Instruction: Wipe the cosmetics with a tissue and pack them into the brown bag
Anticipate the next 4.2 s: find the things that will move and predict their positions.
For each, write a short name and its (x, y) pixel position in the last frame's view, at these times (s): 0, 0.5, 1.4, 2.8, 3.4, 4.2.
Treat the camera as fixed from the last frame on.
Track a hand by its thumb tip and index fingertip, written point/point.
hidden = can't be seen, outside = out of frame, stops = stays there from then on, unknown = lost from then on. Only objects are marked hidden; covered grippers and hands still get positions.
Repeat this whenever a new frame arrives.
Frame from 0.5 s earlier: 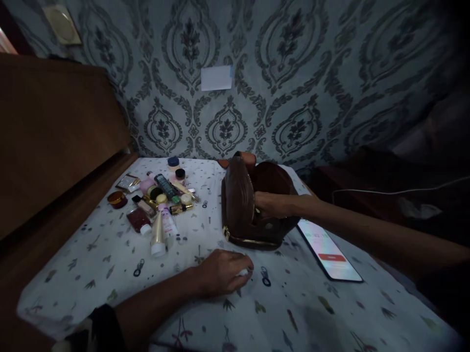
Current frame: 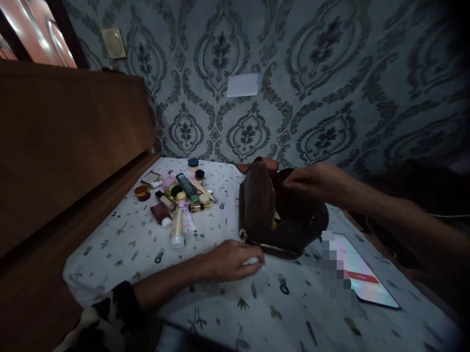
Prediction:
white tissue: (252, 261) (219, 198) hidden (204, 197) (202, 211) (200, 227)
round pink cosmetic jar: hidden hidden hidden (213, 199) (222, 220) (210, 229)
left hand: (260, 265)/(262, 265) (219, 197)/(222, 198) (211, 179)/(205, 174) (213, 207)/(216, 188) (207, 214)/(208, 207) (204, 205)/(210, 213)
right hand: (287, 182)/(282, 188) (302, 93)/(287, 121) (207, 224)/(206, 233) (218, 211)/(213, 209) (232, 221)/(226, 222) (209, 241)/(210, 217)

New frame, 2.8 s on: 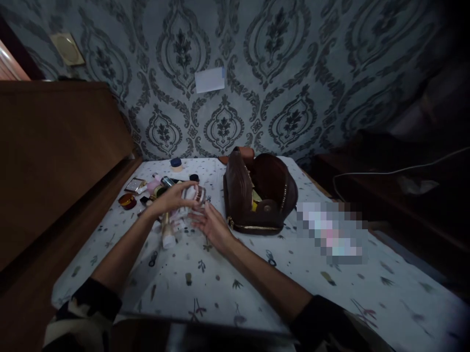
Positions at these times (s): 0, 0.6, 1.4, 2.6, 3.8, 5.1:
white tissue: (188, 195) (187, 208) (188, 224) (197, 215) (193, 222) (199, 223)
round pink cosmetic jar: (198, 195) (207, 213) (197, 223) (213, 214) (200, 227) (213, 216)
left hand: (198, 202)/(199, 184) (192, 210)/(193, 203) (187, 202)/(196, 208) (199, 216)/(204, 202) (209, 237)/(204, 212) (205, 233)/(211, 215)
right hand: (202, 204)/(199, 204) (215, 212)/(211, 214) (197, 234)/(196, 212) (222, 208)/(205, 216) (203, 224)/(199, 218) (215, 210)/(204, 221)

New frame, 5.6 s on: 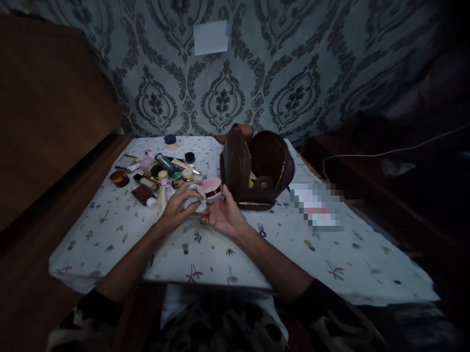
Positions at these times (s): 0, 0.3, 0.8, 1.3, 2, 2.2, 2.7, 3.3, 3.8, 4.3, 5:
white tissue: (195, 198) (185, 198) (183, 206) (184, 200) (183, 197) (188, 197) (183, 194) (183, 197) (185, 196) (190, 200) (184, 195)
round pink cosmetic jar: (211, 189) (206, 195) (197, 205) (196, 201) (205, 196) (208, 193) (203, 193) (199, 200) (199, 211) (206, 198) (204, 188)
left hand: (199, 201)/(202, 200) (192, 200)/(192, 190) (189, 191)/(197, 191) (202, 204)/(202, 188) (197, 196)/(195, 184) (189, 193)/(196, 183) (188, 189)/(190, 183) (191, 192)/(188, 193) (194, 194)/(192, 198) (200, 201)/(200, 200) (192, 193)/(189, 191)
right hand: (220, 182)/(201, 192) (219, 189)/(199, 196) (199, 217)/(193, 198) (194, 216)/(197, 191) (198, 203)/(207, 192) (202, 199)/(209, 190) (202, 204)/(204, 183) (200, 210)/(205, 190) (191, 225)/(195, 188) (200, 204)/(207, 184) (211, 192)/(210, 186)

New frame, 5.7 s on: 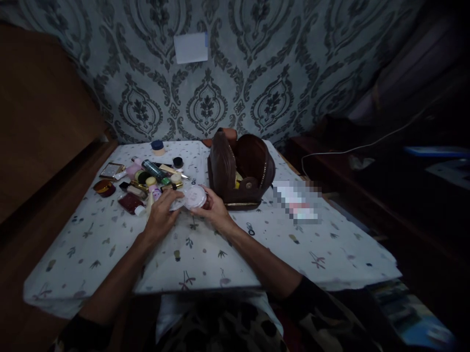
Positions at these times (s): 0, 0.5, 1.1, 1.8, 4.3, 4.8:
white tissue: (178, 203) (181, 205) (179, 207) (178, 204) (192, 218) (193, 219)
round pink cosmetic jar: (195, 198) (191, 209) (198, 202) (242, 137) hidden hidden
left hand: (179, 205)/(185, 197) (183, 206)/(189, 200) (186, 207)/(188, 202) (185, 203)/(185, 200) (194, 219)/(199, 214) (196, 220)/(198, 216)
right hand: (190, 211)/(196, 186) (183, 224)/(187, 197) (187, 215)/(198, 190) (242, 147)/(241, 138) unknown

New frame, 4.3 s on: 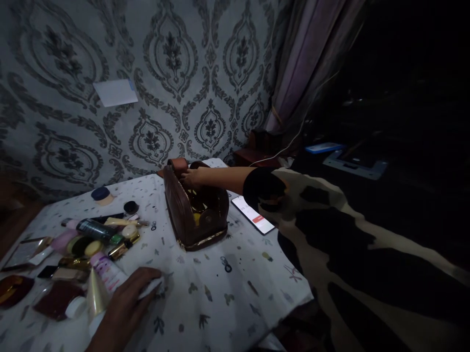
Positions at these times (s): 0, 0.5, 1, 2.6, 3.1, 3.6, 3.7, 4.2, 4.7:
white tissue: (152, 286) (154, 287) (153, 289) hidden hidden hidden (43, 246) (144, 258) (175, 267)
square glittery gold compact: (27, 252) (27, 252) (27, 252) (29, 248) (44, 245) (61, 240) (65, 239) (159, 252) (159, 249)
left hand: (155, 287)/(161, 276) (157, 289)/(161, 277) (156, 288)/(162, 279) (39, 241)/(19, 248) unknown

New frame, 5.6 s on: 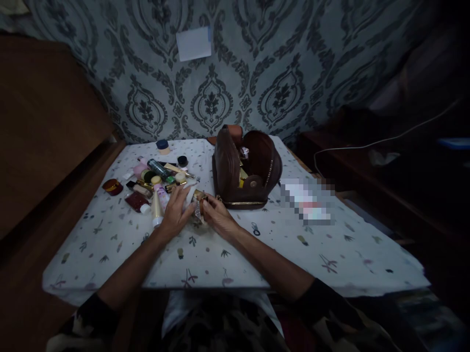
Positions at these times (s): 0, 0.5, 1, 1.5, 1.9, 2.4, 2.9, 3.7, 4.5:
white tissue: (189, 198) (195, 203) (187, 197) (190, 198) (186, 197) (181, 193) (184, 191) (174, 194) (181, 192)
square glittery gold compact: (199, 204) (203, 207) (197, 201) (202, 200) (202, 196) stops
left hand: (195, 201)/(196, 187) (205, 214)/(203, 191) (201, 207)/(190, 181) (203, 215)/(194, 183) (200, 209)/(192, 186) (196, 206)/(185, 180) (196, 206)/(189, 178) (184, 192)/(185, 185) (191, 202)/(191, 180)
right hand: (202, 200)/(195, 194) (201, 203)/(195, 201) (205, 197)/(195, 198) (208, 190)/(201, 189) (210, 191)/(209, 190) (208, 195)/(209, 185) (211, 190)/(209, 186) (206, 198)/(209, 197) (208, 194)/(210, 191)

